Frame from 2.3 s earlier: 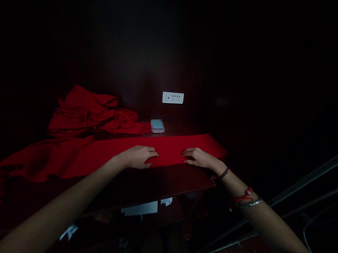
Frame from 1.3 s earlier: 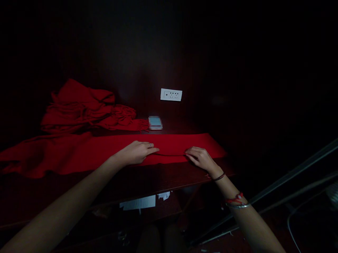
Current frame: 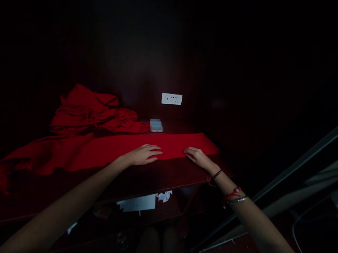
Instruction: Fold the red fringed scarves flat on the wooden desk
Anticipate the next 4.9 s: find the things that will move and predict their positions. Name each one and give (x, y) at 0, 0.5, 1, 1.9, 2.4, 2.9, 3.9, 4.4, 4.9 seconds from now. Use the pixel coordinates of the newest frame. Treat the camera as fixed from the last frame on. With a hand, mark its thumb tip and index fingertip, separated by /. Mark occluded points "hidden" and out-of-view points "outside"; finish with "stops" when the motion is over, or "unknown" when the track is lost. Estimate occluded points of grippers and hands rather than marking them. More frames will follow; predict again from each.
long red fringed scarf: (112, 149) (116, 149) (118, 149) (117, 150) (118, 150) (121, 148) (117, 147) stops
left hand: (157, 158)/(163, 153) (167, 154)/(170, 152) (165, 162)/(169, 162) (171, 162)/(179, 154) (168, 166)/(177, 162) (167, 152)/(172, 147) (164, 148)/(167, 143) (157, 146)/(154, 140) (158, 146)/(154, 140)
right hand: (186, 154)/(182, 154) (187, 151)/(183, 150) (189, 161)/(185, 162) (188, 163)/(184, 164) (188, 162)/(184, 164) (200, 149)/(199, 144) (177, 142)/(175, 136) (190, 140)/(193, 136) (206, 137)/(206, 139)

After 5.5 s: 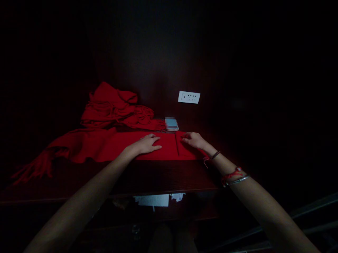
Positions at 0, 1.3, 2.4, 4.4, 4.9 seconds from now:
long red fringed scarf: (120, 143) (136, 143) (147, 146) (149, 142) (148, 143)
left hand: (162, 146)/(160, 139) (145, 163)/(151, 162) (151, 145)/(153, 139) (186, 147)/(186, 142) (143, 139)/(141, 134)
right hand: (182, 139)/(182, 138) (177, 164)/(172, 164) (167, 156)/(161, 147) (222, 118)/(222, 115) (175, 135)/(176, 138)

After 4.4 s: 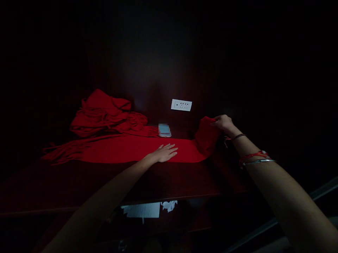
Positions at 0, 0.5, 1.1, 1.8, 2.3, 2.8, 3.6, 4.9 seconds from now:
long red fringed scarf: (140, 149) (139, 150) (152, 156) (153, 159) (153, 160) (154, 153) (153, 156) (156, 154)
left hand: (177, 153)/(178, 149) (134, 146)/(133, 140) (147, 153)/(145, 147) (133, 150)/(129, 149) (132, 148)/(131, 145) (122, 129)/(119, 132) (132, 168)/(139, 162) (144, 163)/(147, 159)
right hand: (211, 125)/(211, 122) (166, 141)/(168, 145) (189, 153)/(188, 147) (156, 145)/(154, 144) (153, 148)/(152, 147) (153, 135)/(152, 136) (151, 154)/(148, 151) (162, 158)/(159, 159)

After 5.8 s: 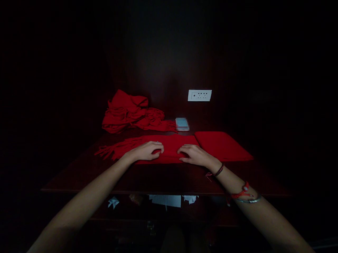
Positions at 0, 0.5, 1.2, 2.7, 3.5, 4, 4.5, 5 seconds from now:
left hand: (160, 153)/(161, 155) (163, 158)/(161, 153) (163, 157)/(160, 153) (157, 154)/(160, 155) (145, 156)/(147, 158) (125, 153)/(134, 154) (108, 147)/(125, 145) (129, 141)/(123, 137)
right hand: (180, 159)/(178, 155) (180, 158)/(180, 157) (181, 158)/(178, 159) (178, 157)/(179, 158) (177, 162)/(178, 162) (177, 162)/(176, 163) stops

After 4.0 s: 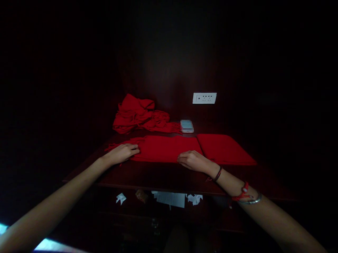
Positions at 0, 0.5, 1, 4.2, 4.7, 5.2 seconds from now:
left hand: (133, 152)/(140, 153) (118, 146)/(133, 144) (136, 141)/(131, 137) (113, 143)/(108, 142) (109, 141)/(104, 139) unknown
right hand: (180, 163)/(180, 164) (180, 163)/(179, 163) (180, 162)/(179, 163) (253, 141)/(251, 139) (210, 155)/(207, 149) (185, 160)/(178, 154)

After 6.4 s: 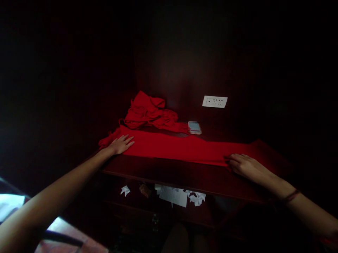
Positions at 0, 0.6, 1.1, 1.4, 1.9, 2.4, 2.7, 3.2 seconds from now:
long red fringed scarf: (193, 150) (190, 152) (192, 153) (196, 155) (200, 150) stops
left hand: (133, 143)/(133, 138) (137, 141)/(135, 135) (150, 144)/(146, 140) (140, 143)/(138, 140) (142, 138)/(144, 132) unknown
right hand: (233, 163)/(229, 162) (228, 157)/(224, 158) (208, 161)/(203, 153) (216, 155)/(216, 154) (171, 153)/(171, 148) stops

